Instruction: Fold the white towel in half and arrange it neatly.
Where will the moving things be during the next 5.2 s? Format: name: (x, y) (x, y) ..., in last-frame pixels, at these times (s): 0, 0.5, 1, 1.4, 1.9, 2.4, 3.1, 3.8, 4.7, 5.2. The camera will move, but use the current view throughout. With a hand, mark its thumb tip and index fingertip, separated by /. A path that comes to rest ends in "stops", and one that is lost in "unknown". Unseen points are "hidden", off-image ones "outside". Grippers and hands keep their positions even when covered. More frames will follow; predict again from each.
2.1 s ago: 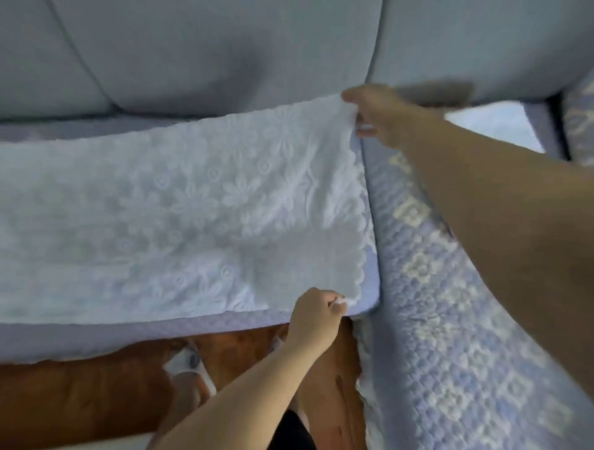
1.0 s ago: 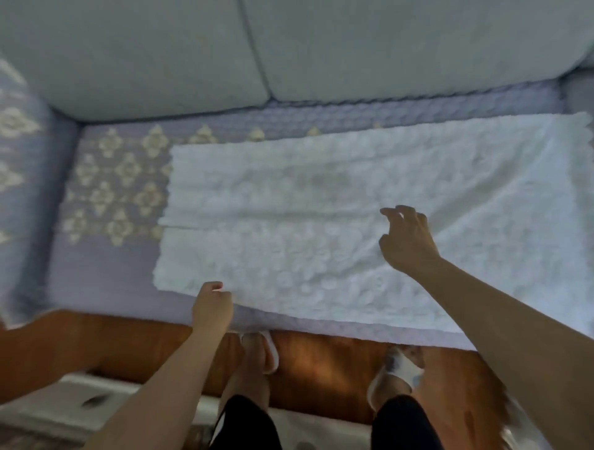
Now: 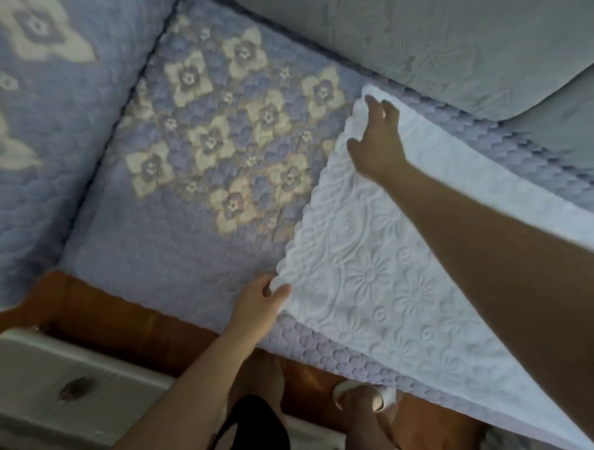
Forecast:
white embossed towel with scalloped edges: (455, 302) (478, 287) (464, 277) (457, 298) (458, 298) (456, 297) (453, 300) (483, 275) (456, 285) (447, 290)
left hand: (290, 284)/(290, 288) (261, 298)/(267, 310) (280, 327)/(281, 320) (267, 300)/(269, 311) (267, 302)/(265, 310) (264, 313)/(266, 311) (316, 297)/(318, 260) (323, 291)/(321, 251) (324, 289)/(322, 251) (299, 296)/(279, 295)
right hand: (353, 140)/(370, 101) (333, 331)/(328, 301) (287, 292)/(255, 287) (294, 256)/(295, 256) (305, 262)/(294, 250) (311, 224)/(311, 218) (308, 224)/(305, 207) (366, 129)/(348, 127) (327, 128)/(359, 101) (346, 125)/(371, 110)

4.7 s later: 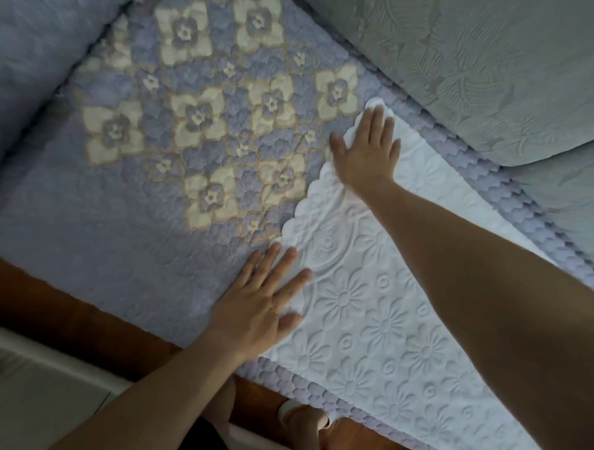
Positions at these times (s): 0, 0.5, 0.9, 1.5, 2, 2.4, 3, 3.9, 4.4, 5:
white embossed towel with scalloped edges: (432, 325) (424, 335) (489, 343) outside (538, 404) (519, 386) (541, 393) outside (561, 407) (543, 389)
left hand: (298, 310)/(303, 267) (269, 313)/(245, 308) (286, 344)/(281, 353) outside (586, 349)/outside (540, 274)/(560, 250) (519, 349)/(536, 339) outside outside outside
right hand: (335, 133)/(373, 112) (356, 134)/(384, 124) (418, 397)/(422, 380) outside outside outside outside outside outside outside

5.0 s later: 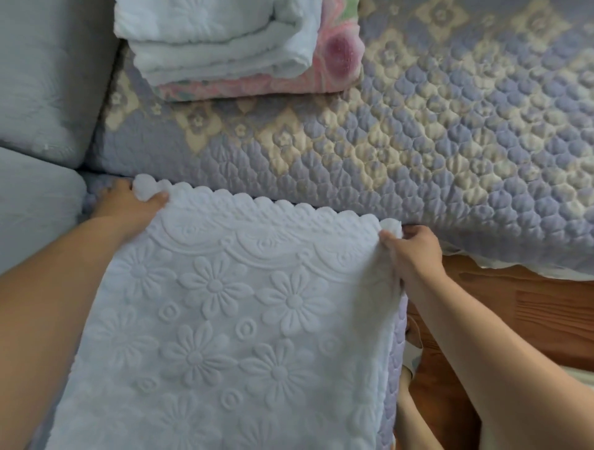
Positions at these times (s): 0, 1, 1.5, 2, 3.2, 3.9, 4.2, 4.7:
white embossed towel with scalloped edges: (241, 325) hidden hidden hidden (261, 441) (238, 402) (223, 414) (226, 406)

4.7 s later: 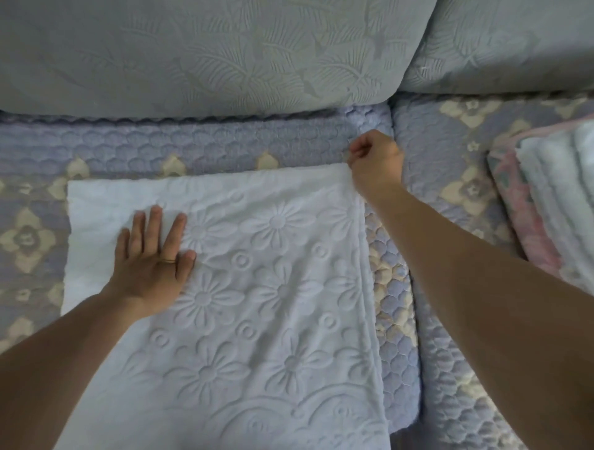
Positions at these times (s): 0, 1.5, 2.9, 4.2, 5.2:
white embossed towel with scalloped edges: (223, 302) (265, 302) (246, 296) (228, 295) (196, 345)
left hand: (187, 250)/(175, 211) (365, 209)/(358, 203) (358, 270)/(372, 266) (110, 444)/(77, 444) outside/(18, 419)
right hand: (359, 158)/(351, 150) (364, 297)/(381, 304) (363, 324)/(374, 317) (358, 432)/(364, 440) (404, 446)/(399, 447)

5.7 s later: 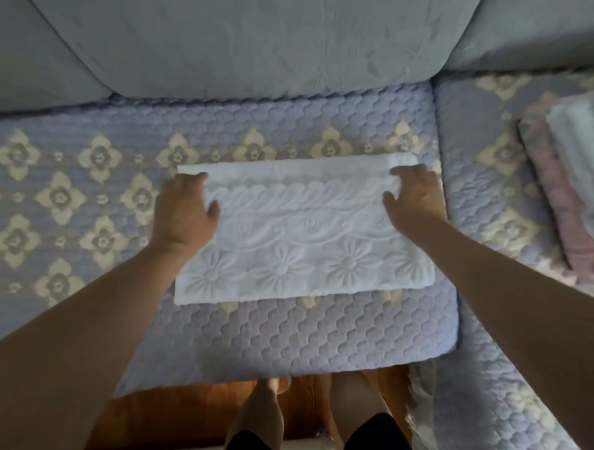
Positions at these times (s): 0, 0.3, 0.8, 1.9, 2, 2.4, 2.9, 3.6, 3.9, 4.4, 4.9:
white embossed towel with scalloped edges: (304, 232) (301, 232) (301, 226) (293, 214) (295, 215) (299, 209) (373, 203) (368, 208) (364, 208) (468, 235) outside
left hand: (215, 202)/(201, 177) (246, 207)/(234, 186) (211, 189)/(206, 187) (189, 224)/(183, 230) (195, 218)/(190, 224) (242, 199)/(238, 167) (346, 194)/(334, 169) (366, 241)/(365, 209) (319, 230)/(318, 245) (443, 245)/(443, 239) outside
right hand: (386, 193)/(394, 171) (361, 194)/(367, 170) (391, 176)/(404, 167) (291, 172)/(302, 150) (285, 172)/(296, 153) (326, 162)/(317, 163) (415, 193)/(416, 164) (390, 182)/(413, 154) (404, 229)/(419, 229) (502, 260)/(479, 249) outside

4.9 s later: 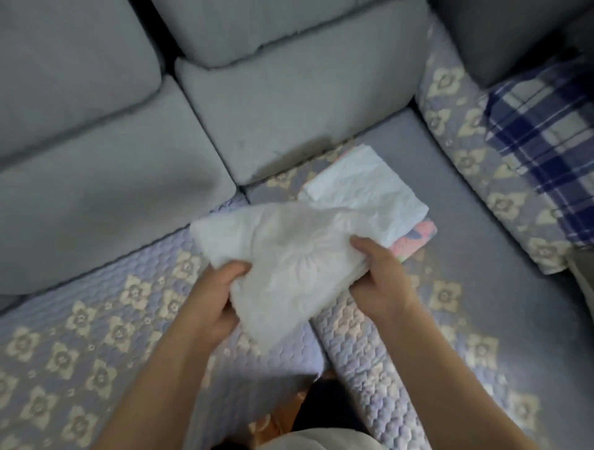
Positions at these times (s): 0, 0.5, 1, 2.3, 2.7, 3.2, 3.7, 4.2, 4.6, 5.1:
white embossed towel with scalloped edges: (292, 264) (362, 199) (368, 198) (359, 248) (331, 299) outside outside outside outside outside
stack of folded pale blue and pink towels: (376, 199) (376, 199) (376, 199) (410, 248) (392, 281) outside outside outside outside outside
left hand: (257, 263)/(262, 248) (341, 171)/(338, 167) (323, 180)/(321, 174) (329, 236)/(332, 253) (296, 288)/(301, 296) outside outside outside outside outside
right hand: (350, 239)/(346, 227) (360, 238)/(354, 243) (391, 222)/(393, 225) (394, 235)/(395, 246) (371, 282)/(372, 296) outside outside outside outside outside

